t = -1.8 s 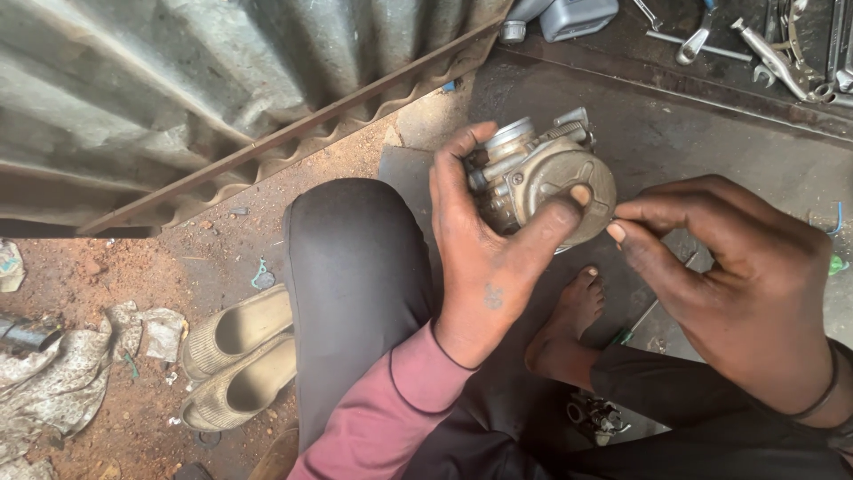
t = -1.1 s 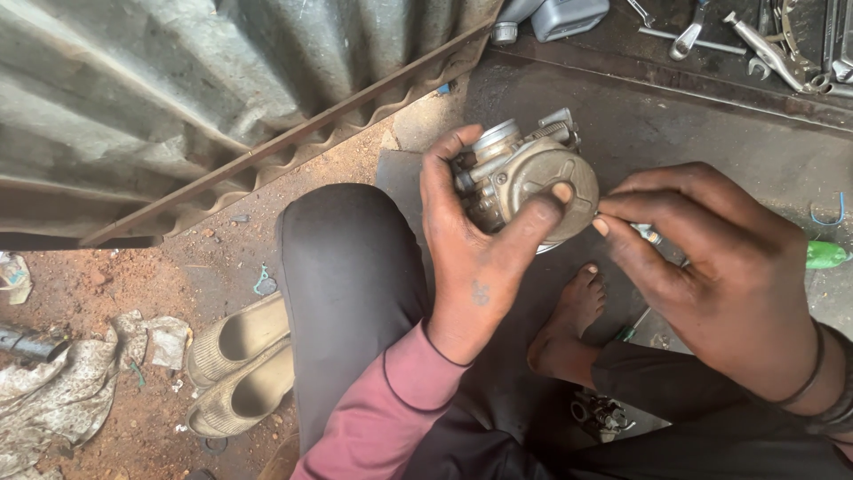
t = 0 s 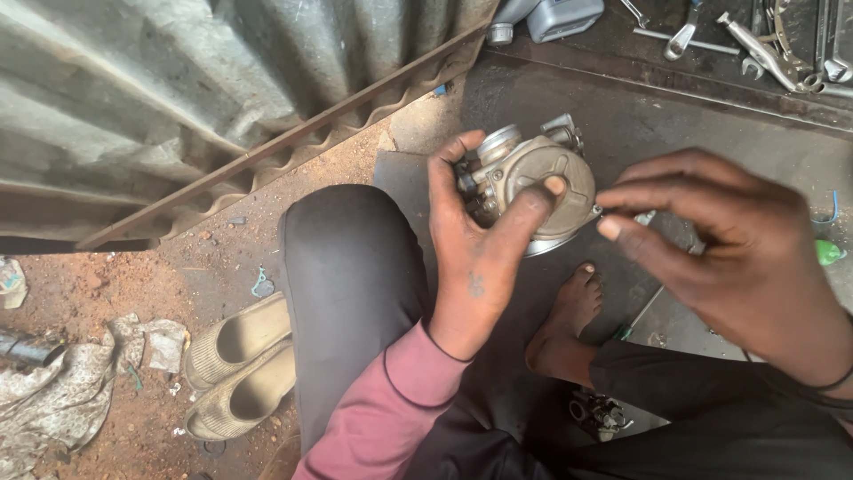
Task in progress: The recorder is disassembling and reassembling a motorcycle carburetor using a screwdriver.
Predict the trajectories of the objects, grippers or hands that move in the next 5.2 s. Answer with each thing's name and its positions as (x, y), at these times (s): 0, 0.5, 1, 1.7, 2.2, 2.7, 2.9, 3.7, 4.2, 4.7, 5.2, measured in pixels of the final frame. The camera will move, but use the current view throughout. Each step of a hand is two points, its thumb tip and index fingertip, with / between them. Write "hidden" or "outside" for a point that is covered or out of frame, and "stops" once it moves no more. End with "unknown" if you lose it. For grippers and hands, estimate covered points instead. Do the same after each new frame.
left hand: (547, 192)/(488, 138) (553, 197)/(494, 144) (556, 205)/(497, 149) (555, 204)/(484, 147) (567, 205)/(488, 144) (563, 204)/(488, 143) (574, 211)/(497, 145) (594, 240)/(565, 160) (588, 238)/(559, 155) (589, 240)/(560, 160) (595, 242)/(558, 159)
right hand: (609, 234)/(607, 199) (614, 241)/(618, 209) (607, 250)/(623, 228) (621, 241)/(615, 221) (615, 238)/(601, 219) (619, 249)/(605, 229) (607, 251)/(585, 240) (591, 249)/(598, 224) (595, 245)/(579, 232) (593, 245)/(579, 228) (588, 235)/(599, 216)

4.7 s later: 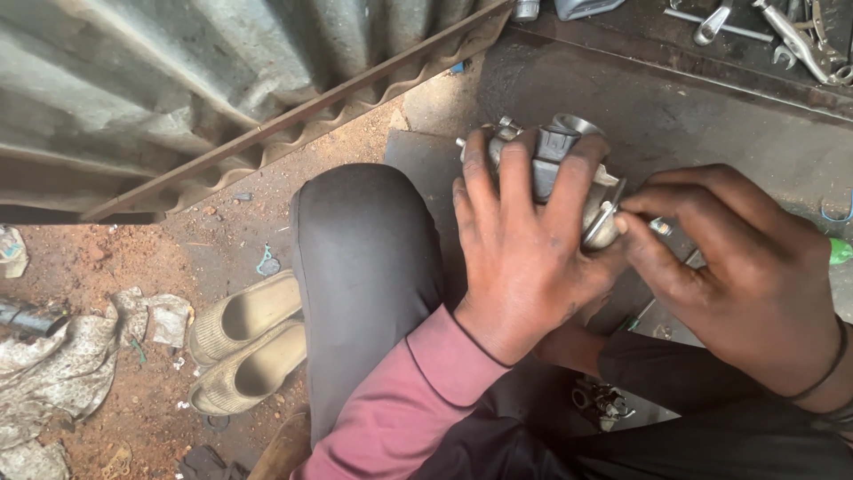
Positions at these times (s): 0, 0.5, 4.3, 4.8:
metal carburetor with round cap: (550, 173) (550, 173) hidden (526, 201)
long screwdriver with dark green handle: hidden hidden (613, 364) (572, 428)
right hand: (629, 233)/(618, 215) (621, 222)/(634, 203) (591, 414)/(599, 419) outside

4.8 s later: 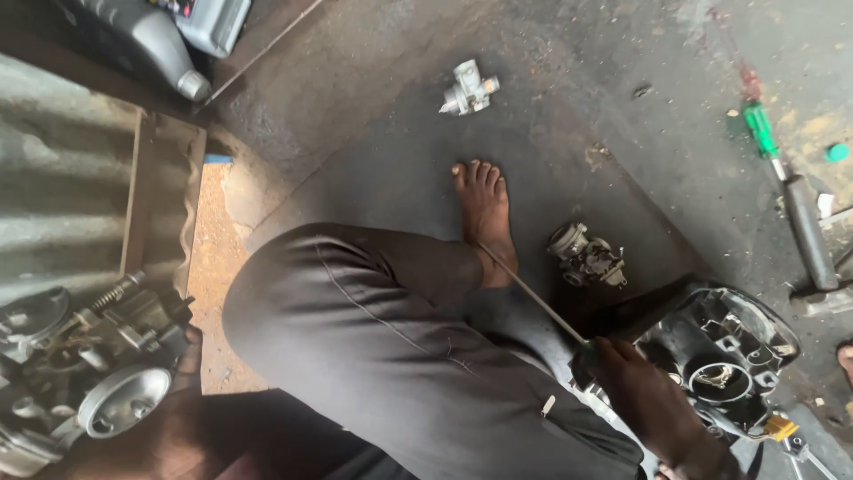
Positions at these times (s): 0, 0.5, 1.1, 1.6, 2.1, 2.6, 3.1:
metal carburetor with round cap: (91, 367) (70, 334) (17, 397) outside outside (33, 429) (73, 385)
long screwdriver with dark green handle: (553, 317) (588, 239) (395, 317) (68, 450) (60, 413) (124, 368) (174, 408)
left hand: (450, 293)/(456, 211) (436, 190)/(445, 159) outside outside outside outside outside/(83, 318)
right hand: (600, 371)/(598, 349) (584, 271)/(588, 229) unknown

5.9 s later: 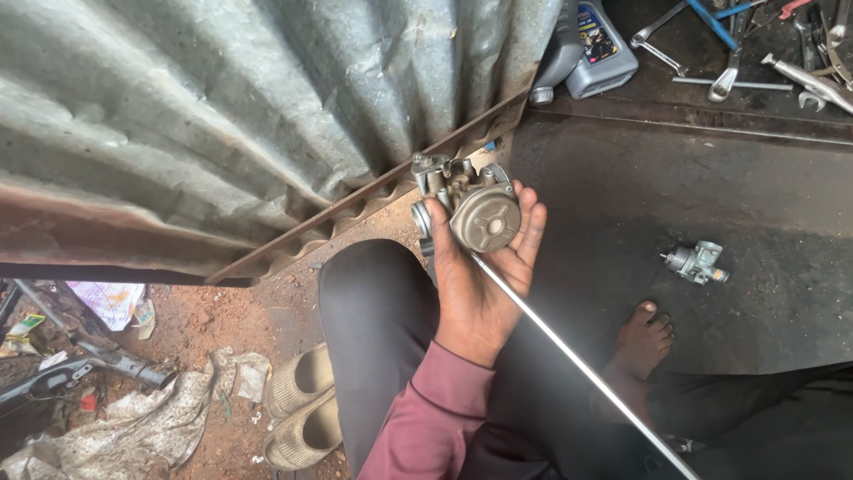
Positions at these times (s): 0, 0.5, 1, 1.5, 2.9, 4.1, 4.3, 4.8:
metal carburetor with round cap: (467, 207) (468, 191) (464, 189) (453, 195) (586, 157) (555, 189) stops
long screwdriver with dark green handle: hidden hidden (554, 396) (573, 404) (610, 402) (669, 368) (671, 368) (678, 375)
left hand: (424, 203)/(494, 179) (443, 197)/(500, 184) (436, 195)/(497, 179) (428, 197)/(479, 190) (554, 166)/(640, 160) (514, 191)/(606, 195) (514, 191)/(602, 195) (536, 195)/(605, 195)

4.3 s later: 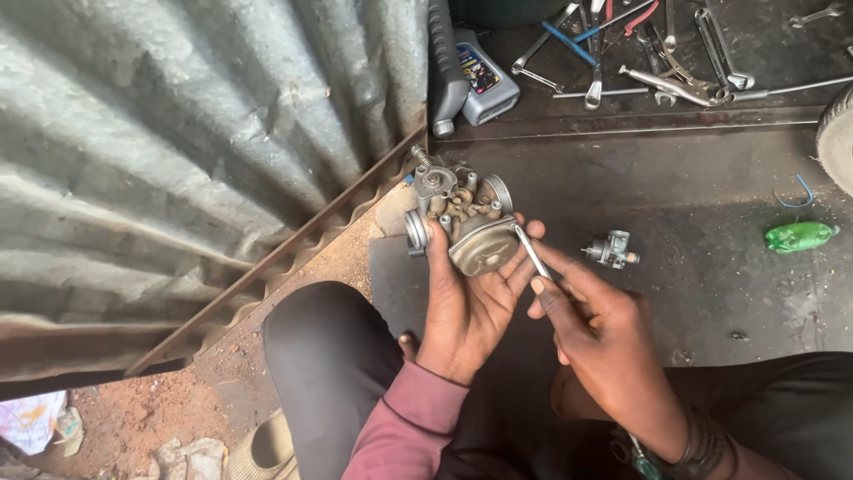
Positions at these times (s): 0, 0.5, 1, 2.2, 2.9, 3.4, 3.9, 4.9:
metal carburetor with round cap: (461, 216) (461, 211) (475, 210) (499, 222) (490, 228) (486, 229) (488, 227) (393, 206)
long screwdriver with dark green handle: (590, 357) (599, 363) (602, 386) (625, 407) (618, 404) (619, 403) (616, 402) (549, 402)
left hand: (424, 224)/(503, 212) (441, 225)/(504, 212) (468, 243)/(517, 218) (498, 274)/(545, 238) (491, 279)/(532, 240) (488, 285)/(525, 243) (491, 287)/(516, 242) (353, 216)/(415, 189)
right hand: (538, 292)/(531, 244) (545, 291)/(541, 257) (565, 284)/(542, 293) (581, 294)/(563, 297) (571, 305)/(553, 297) (570, 309)/(560, 295) (579, 292)/(553, 302) outside/(608, 461)

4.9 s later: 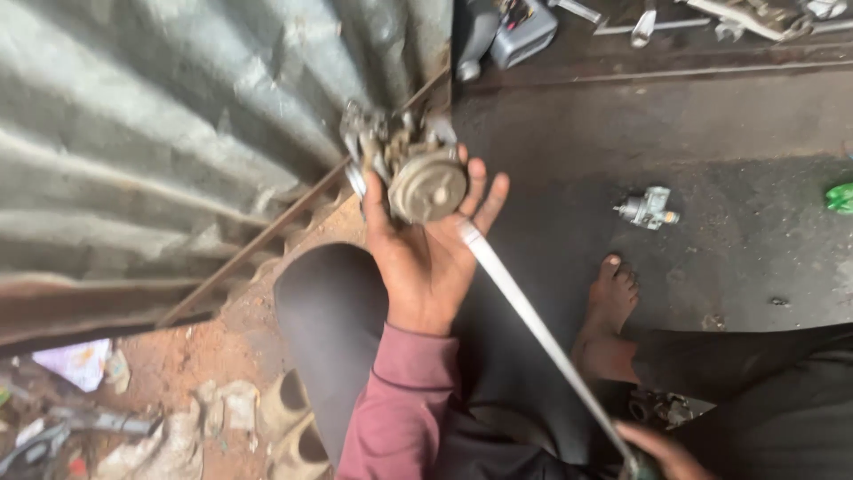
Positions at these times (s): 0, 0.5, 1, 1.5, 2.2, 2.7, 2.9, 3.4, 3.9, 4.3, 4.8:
metal carburetor with round cap: (411, 163) (419, 151) (429, 155) (433, 161) (442, 161) (434, 153) (431, 152) (432, 156) (473, 160) (648, 259) (643, 276)
long screwdriver with dark green handle: (566, 371) (566, 356) (573, 353) (570, 351) (572, 354) (551, 357) (550, 356) (555, 350) (691, 279) (658, 378) (652, 387)
left hand: (366, 173)/(436, 144) (382, 169)/(450, 136) (406, 172)/(461, 140) (410, 174)/(463, 143) (422, 177)/(475, 148) (423, 182)/(468, 161) (422, 184)/(466, 158) (430, 180)/(466, 146) (466, 189)/(525, 160) (646, 326)/(660, 308) (591, 246)/(556, 199)
right hand: (634, 473)/(624, 431) outside/(659, 448) (653, 477)/(658, 440) (652, 467)/(653, 438) (648, 468)/(649, 441) (621, 474)/(622, 437) (626, 460)/(622, 425) (625, 461)/(630, 436) (691, 435)/(668, 411) (723, 330)/(665, 316) (686, 331)/(646, 311)

